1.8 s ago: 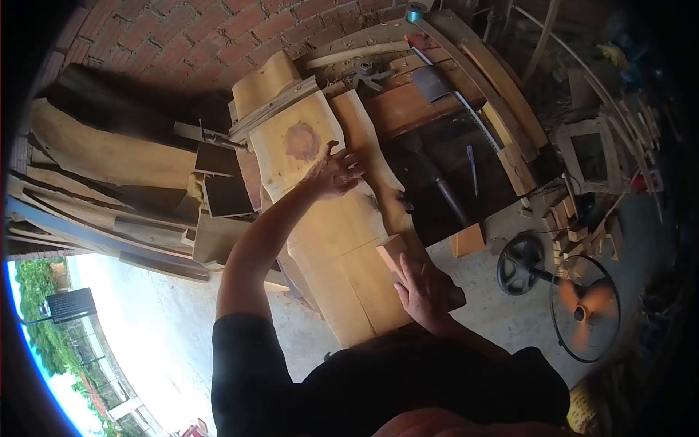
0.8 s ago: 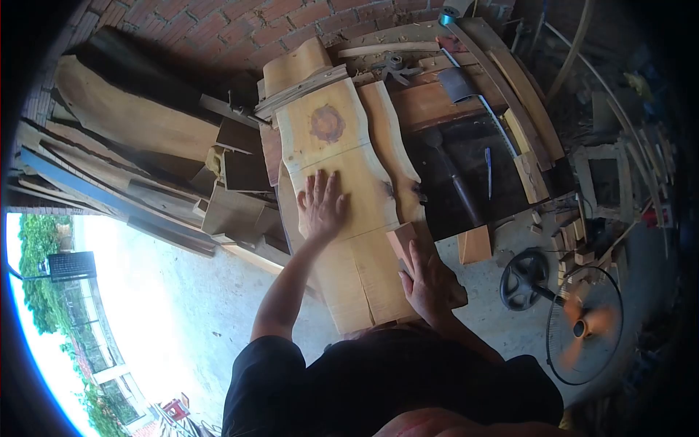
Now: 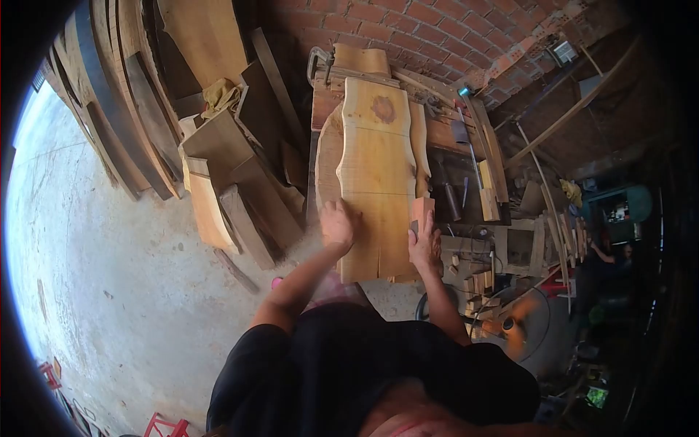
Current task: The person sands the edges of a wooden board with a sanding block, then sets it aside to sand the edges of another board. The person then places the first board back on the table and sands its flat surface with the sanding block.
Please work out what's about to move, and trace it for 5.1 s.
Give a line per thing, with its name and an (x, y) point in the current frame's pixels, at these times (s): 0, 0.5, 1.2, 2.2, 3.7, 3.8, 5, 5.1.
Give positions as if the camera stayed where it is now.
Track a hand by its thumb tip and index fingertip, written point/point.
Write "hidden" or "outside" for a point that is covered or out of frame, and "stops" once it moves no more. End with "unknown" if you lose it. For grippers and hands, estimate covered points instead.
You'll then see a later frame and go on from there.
wooden sanding block with dark sandpaper: (423, 227) (430, 228) (443, 235) (429, 210) (424, 95) (431, 77) (408, 93) (425, 77)
wide live-edge board with a round knot: (377, 173) (377, 173) (388, 180) (404, 192) (379, 168) (376, 169) (365, 168) (365, 168)
left hand: (357, 214)/(340, 204) (354, 208)/(337, 201) (354, 192)/(350, 203) (412, 305)/(414, 255) (340, 253)/(335, 221) (337, 254)/(334, 220) (322, 244)/(320, 211) (323, 244)/(322, 213)
right hand: (411, 232)/(432, 209) (425, 226)/(442, 216) (456, 229)/(440, 233) (445, 187)/(423, 192) (412, 103)/(420, 73) (423, 89)/(419, 61) (408, 101)/(404, 70) (411, 90)/(409, 60)

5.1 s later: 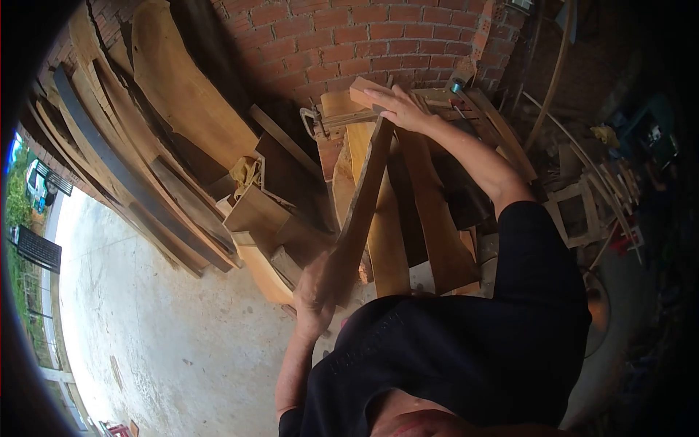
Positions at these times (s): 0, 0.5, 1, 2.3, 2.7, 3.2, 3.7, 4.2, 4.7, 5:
wooden sanding block with dark sandpaper: (384, 103) (372, 125) (359, 145) (362, 132) (377, 119) (392, 116) (382, 126) (386, 99) (385, 115) (397, 114)
wide live-edge board with a round knot: (360, 205) (356, 200) (351, 210) (345, 216) (355, 203) (362, 190) (368, 188) (375, 185) stops
left hand: (332, 280)/(322, 256) (325, 276)/(318, 248) (322, 273)/(310, 250) (328, 268)/(315, 244) (325, 270)/(315, 246) (361, 205)/(342, 182) (370, 188)/(356, 166) (372, 183)/(362, 166) (383, 182)/(367, 165) (383, 184)/(370, 164)
right hand: (379, 120)/(363, 95) (374, 129)/(360, 98) (362, 152)/(358, 117) (362, 152)/(340, 125) (378, 128)/(364, 101) (396, 129)/(382, 100) (385, 144)/(377, 114) (388, 110)/(379, 87) (386, 126)/(375, 101) (391, 127)/(389, 99)

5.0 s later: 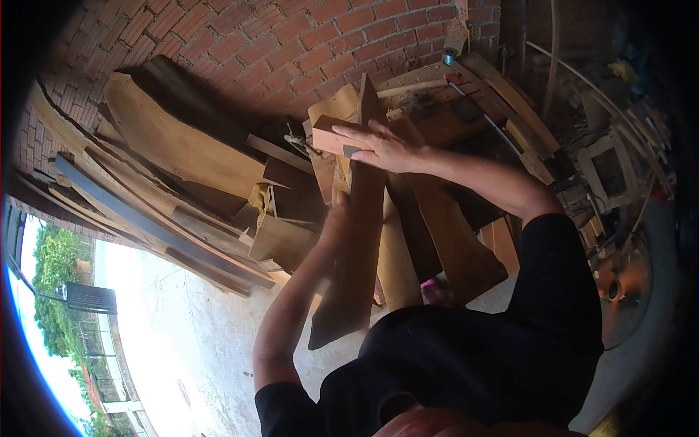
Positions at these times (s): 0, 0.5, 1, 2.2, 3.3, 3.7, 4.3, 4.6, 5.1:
wooden sanding block with dark sandpaper: (352, 141) (362, 106) (349, 141) (365, 129) (357, 137) (384, 77) (373, 88) stops
wide live-edge board with a round knot: (359, 216) (363, 216) (361, 221) (369, 217) (366, 218) (367, 214) (373, 199) stops
left hand: (362, 216)/(344, 197) (366, 214)/(349, 197) (362, 218)/(345, 203) (376, 206)/(365, 196) (373, 215)/(356, 198) (373, 216)/(353, 191) (379, 195)/(362, 160) (376, 204)/(359, 166) (378, 198)/(361, 162)
right hand: (352, 154)/(334, 130) (362, 118)/(344, 96) (351, 155)/(328, 129) (368, 142)/(350, 113) (362, 148)/(341, 120) (377, 80)/(377, 51) (375, 95)/(356, 74) (366, 92)/(351, 71) (373, 90)/(357, 69)

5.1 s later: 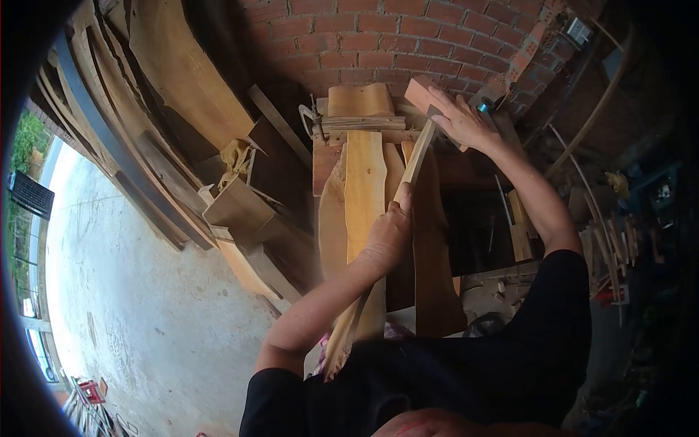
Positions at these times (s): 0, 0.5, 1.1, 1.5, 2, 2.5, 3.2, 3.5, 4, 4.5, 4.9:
wooden sanding block with dark sandpaper: (437, 110) (441, 110) (455, 103) (451, 113) (436, 98) (439, 89) (457, 104) (446, 127) (434, 154) (413, 150) (423, 134)
wide live-edge board with a round knot: (391, 224) (395, 224) (402, 224) (402, 215) (395, 215) (398, 213) (405, 215) (400, 220) (408, 226) (390, 238) (402, 233)
left hand: (398, 224)/(399, 181) (403, 225)/(405, 183) (410, 222)/(413, 185) (406, 228)/(409, 183) (395, 222)/(394, 179) (397, 225)/(398, 179) (405, 228)/(408, 185) (408, 220)/(407, 190) (421, 218)/(417, 205) (408, 218)/(397, 199) (417, 223)/(411, 205)
right hand: (438, 113)/(433, 84) (441, 113)/(437, 85) (450, 101)/(455, 78) (448, 114)/(457, 90) (432, 99)/(435, 75) (433, 90)/(437, 70) (452, 101)/(460, 82) (445, 133)/(456, 103) (430, 161)/(439, 126) (409, 158)/(417, 121) (420, 148)/(414, 114)

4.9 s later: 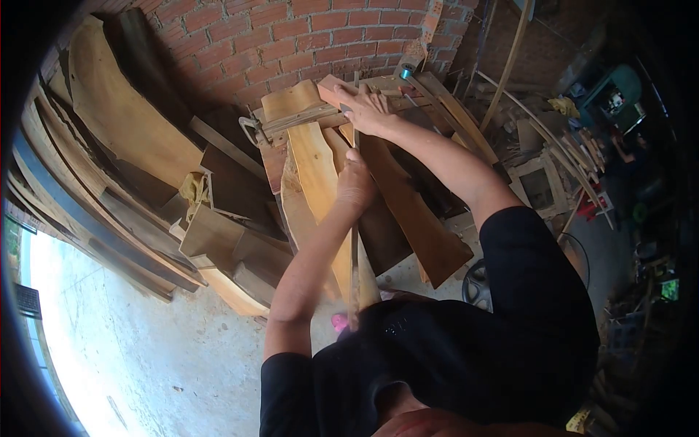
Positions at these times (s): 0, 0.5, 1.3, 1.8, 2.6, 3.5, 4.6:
wooden sanding block with dark sandpaper: (347, 102) (359, 80) (364, 63) (363, 72) (414, 215) (427, 253) (406, 236)
wide live-edge board with a round knot: (356, 188) (355, 188) (353, 189) (346, 194) (326, 207) (340, 211) (348, 202)
left hand: (366, 176)/(355, 162) (359, 171)/(350, 156) (358, 175)/(350, 163) (345, 182)/(337, 166) (344, 197)/(339, 180) (323, 264)/(304, 271) (332, 260)/(334, 268)
right hand: (348, 113)/(335, 88) (351, 81)/(355, 57) (359, 64)/(363, 46) (358, 75)/(362, 55) (412, 210)/(416, 200) (429, 255)/(425, 247) (409, 240)/(406, 227)

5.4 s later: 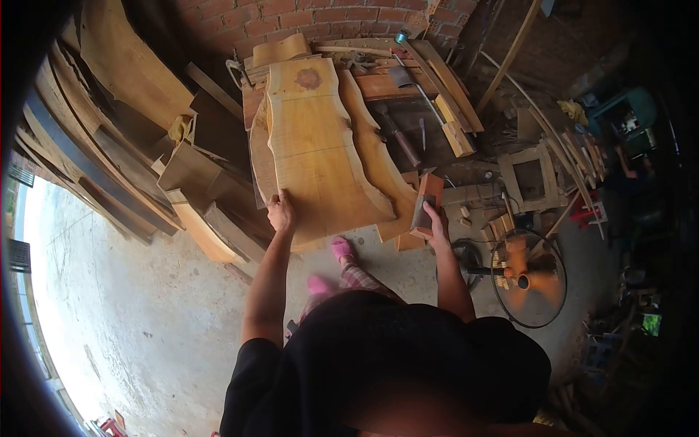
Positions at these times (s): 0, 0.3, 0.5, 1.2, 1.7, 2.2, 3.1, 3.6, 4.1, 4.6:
wooden sanding block with dark sandpaper: (427, 206) (425, 215) (427, 208) (427, 215) (406, 204) (375, 182) (378, 160) (368, 182) stops
narrow yellow wooden board: (270, 137) (270, 137) (270, 137) (286, 166) (289, 169) (291, 162) (217, 229) (256, 260) (286, 266) (287, 240)
left hand: (281, 189)/(283, 200) (281, 194)/(282, 205) (284, 196)/(285, 205) (285, 217)/(272, 221) (297, 219)/(281, 223) (296, 200)/(305, 207) (231, 281)/(236, 278) (252, 296)/(259, 296) (272, 275)/(277, 271) (275, 245)/(277, 243)
right hand: (426, 203)/(426, 203) (424, 211)/(425, 208) (426, 204)/(427, 202) (430, 210)/(424, 209) (405, 206)/(408, 199) (386, 176)/(377, 183) (387, 154)/(379, 158) (367, 180)/(371, 171) stops

